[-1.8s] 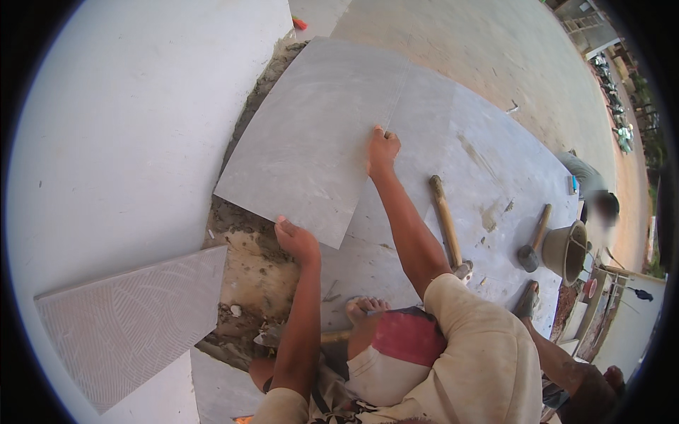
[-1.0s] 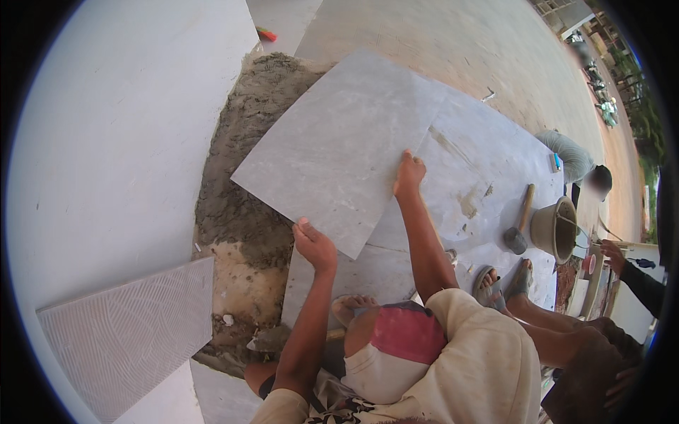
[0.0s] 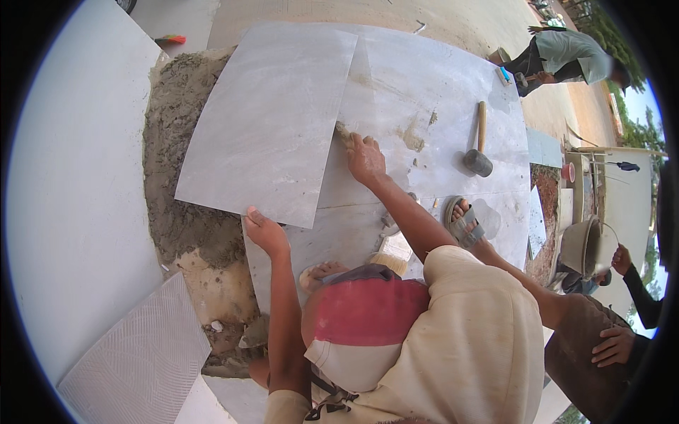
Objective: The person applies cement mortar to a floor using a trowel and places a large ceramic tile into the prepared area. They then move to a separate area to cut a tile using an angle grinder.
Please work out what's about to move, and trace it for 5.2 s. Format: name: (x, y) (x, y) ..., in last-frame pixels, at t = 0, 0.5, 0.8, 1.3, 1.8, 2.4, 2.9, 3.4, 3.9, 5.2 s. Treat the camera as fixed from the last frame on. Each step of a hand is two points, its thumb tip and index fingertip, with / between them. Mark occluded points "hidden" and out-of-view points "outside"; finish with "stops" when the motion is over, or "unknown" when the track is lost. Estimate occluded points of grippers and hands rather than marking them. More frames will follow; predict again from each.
large grey ceramic tile: (271, 122) (275, 130) (288, 124) (298, 123) (299, 130) (298, 139) stops
trowel with wooden handle: (258, 333) (258, 333) (258, 333) (258, 333) (258, 333) (258, 333) (258, 333) (268, 342) (245, 379) (248, 383)
metal hammer with wooden handle: (368, 172) (406, 206) (402, 213) (402, 213) (402, 213) (402, 213) hidden hidden hidden hidden
left hand: (249, 207)/(263, 214) (285, 207)/(296, 215) (324, 200)/(329, 209) (345, 197)/(349, 202) (357, 193)/(363, 202) (254, 327)/(263, 323) (235, 387)/(233, 387) (266, 408)/(261, 409) (266, 403)/(260, 403) (286, 400)/(278, 400)
right hand: (350, 154)/(355, 137) (384, 155)/(396, 138) (356, 137)/(374, 125) (371, 136)/(381, 132) (368, 123)/(371, 122) (235, 131)/(231, 115) (226, 273)/(223, 263) (300, 313)/(292, 299) (246, 330)/(230, 328) (251, 342)/(236, 335)

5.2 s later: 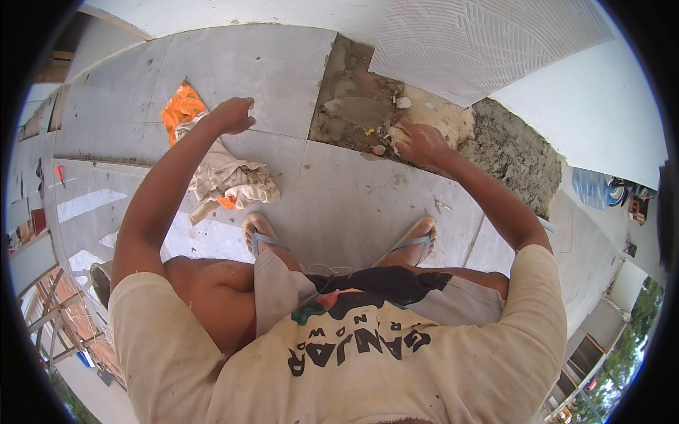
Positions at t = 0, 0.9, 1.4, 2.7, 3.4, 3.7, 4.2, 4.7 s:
trowel with wooden handle: (368, 113) (352, 130) (362, 121) (376, 107) (388, 106) (384, 104) (387, 105) (389, 108)
left hand: (252, 121)/(249, 107) (261, 113)/(258, 99) (258, 115)/(255, 101) (326, 165)/(316, 155) (334, 274)/(335, 265) (339, 268)/(343, 256) (319, 175)/(319, 173) (305, 149)/(309, 145)
right hand: (399, 143)/(402, 126) (385, 145)/(384, 128) (392, 136)/(393, 120) (402, 126)/(410, 111) (414, 128)/(423, 119) (411, 129)/(419, 118) (413, 128)/(421, 116) (414, 133)/(423, 122)

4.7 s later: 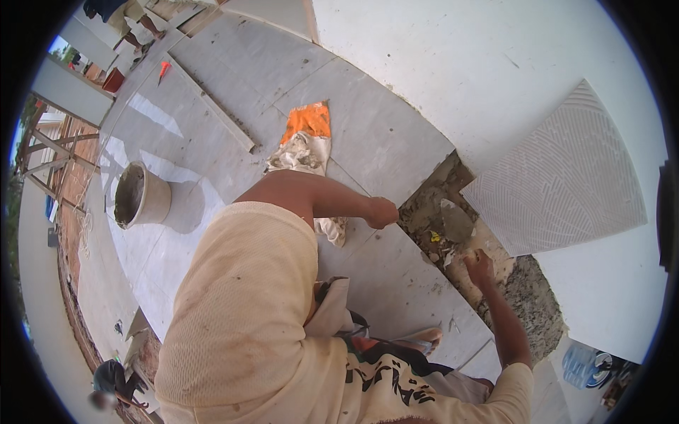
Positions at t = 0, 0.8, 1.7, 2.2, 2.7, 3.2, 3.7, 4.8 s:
trowel with wooden handle: (459, 228) (466, 233) (474, 253) (478, 257) (467, 253) (470, 232) (489, 276) (463, 250)
beige and orange rag: (303, 154) (309, 178) (289, 137) (332, 180) (363, 227) (348, 251) (349, 259) (338, 238)
left hand: (380, 222)/(383, 221) (327, 168)/(328, 150) (283, 109)/(264, 101) (338, 180)/(330, 158) (380, 247)/(382, 244) (355, 281)/(357, 269) (344, 283)/(359, 271) (357, 245)/(361, 237)
right hand: (465, 257)/(475, 252) (470, 264)/(478, 260) (473, 283)/(475, 287) (477, 286)/(478, 292) (467, 286)/(469, 289) (469, 269)/(479, 262) (485, 304)/(497, 297) (465, 268)/(477, 255)

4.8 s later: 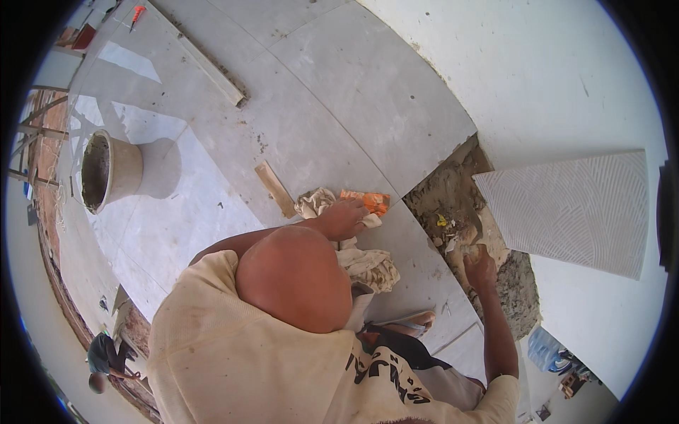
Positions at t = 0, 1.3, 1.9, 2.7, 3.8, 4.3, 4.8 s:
trowel with wooden handle: (467, 237) (471, 238) (493, 294) (483, 314) (488, 303) (494, 301) (490, 286)
beige and orange rag: (353, 235) (331, 122) (309, 67) (333, 57) (425, 129) (419, 121) (387, 183)
left hand: (361, 225)/(365, 214) (310, 69)/(292, 57) (299, 22)/(284, 7) (355, 24)/(365, 11) (456, 170)/(471, 164) (446, 146)/(455, 130) (383, 206)/(398, 199)
right hand: (467, 258)/(480, 246) (462, 270)/(474, 259) (472, 327)/(484, 323) (462, 346)/(471, 345) (463, 333)/(469, 335) (464, 329)/(469, 331) (464, 316)/(472, 316)

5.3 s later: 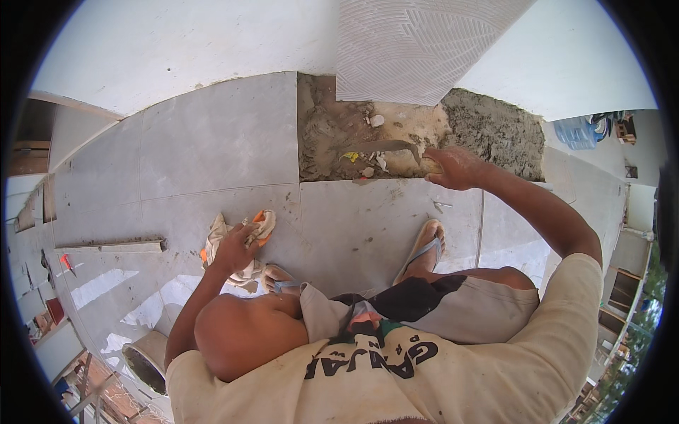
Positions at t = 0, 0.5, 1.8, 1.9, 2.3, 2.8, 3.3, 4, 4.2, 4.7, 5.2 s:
trowel with wooden handle: (395, 146) (346, 148) (350, 134) (351, 136) (337, 150) (325, 150) (334, 139) (324, 148) (325, 144) (327, 153) (316, 175)
beige and orange rag: (238, 246) (246, 252) (199, 277) stops
left hand: (256, 242)/(255, 223) (302, 251)/(303, 235) (201, 124)/(201, 120) (196, 131)/(195, 128) (205, 123)/(202, 122) (204, 124)/(203, 122) (216, 105)/(215, 99) (212, 111)/(210, 105) (212, 114)/(208, 107) (214, 113)/(208, 111) (265, 375)/(282, 375)
right hand: (431, 181)/(430, 155) (382, 172)/(380, 150) (379, 158)/(379, 136) (379, 160)/(379, 139) (368, 173)/(365, 152) (363, 171)/(361, 150) (370, 159)/(365, 139) (350, 167)/(353, 155) (353, 163)/(354, 153) (361, 175)/(355, 156) (418, 219)/(417, 209)

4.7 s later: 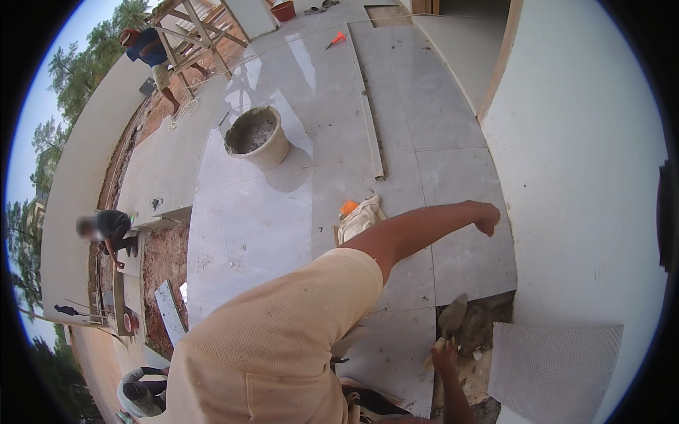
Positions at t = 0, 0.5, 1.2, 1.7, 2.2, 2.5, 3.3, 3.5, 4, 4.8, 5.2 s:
left hand: (491, 238)/(491, 228) (295, 297)/(282, 301) (184, 362)/(213, 378) (116, 240)/(127, 256) (103, 200)/(110, 210) (104, 217)/(109, 228) (111, 177)/(112, 186) (108, 145)/(110, 152) (115, 164)/(117, 170) (119, 132)/(120, 136) (122, 138)/(123, 142)
right hand: (435, 349)/(449, 341) (419, 400)/(425, 397) (394, 301)/(404, 299) (277, 215)/(304, 210) (220, 122)/(243, 120) (186, 102)/(196, 101) (153, 108)/(158, 107) (163, 106)/(168, 105) (147, 97)/(153, 96) (155, 106)/(159, 104) (151, 94)/(154, 93)

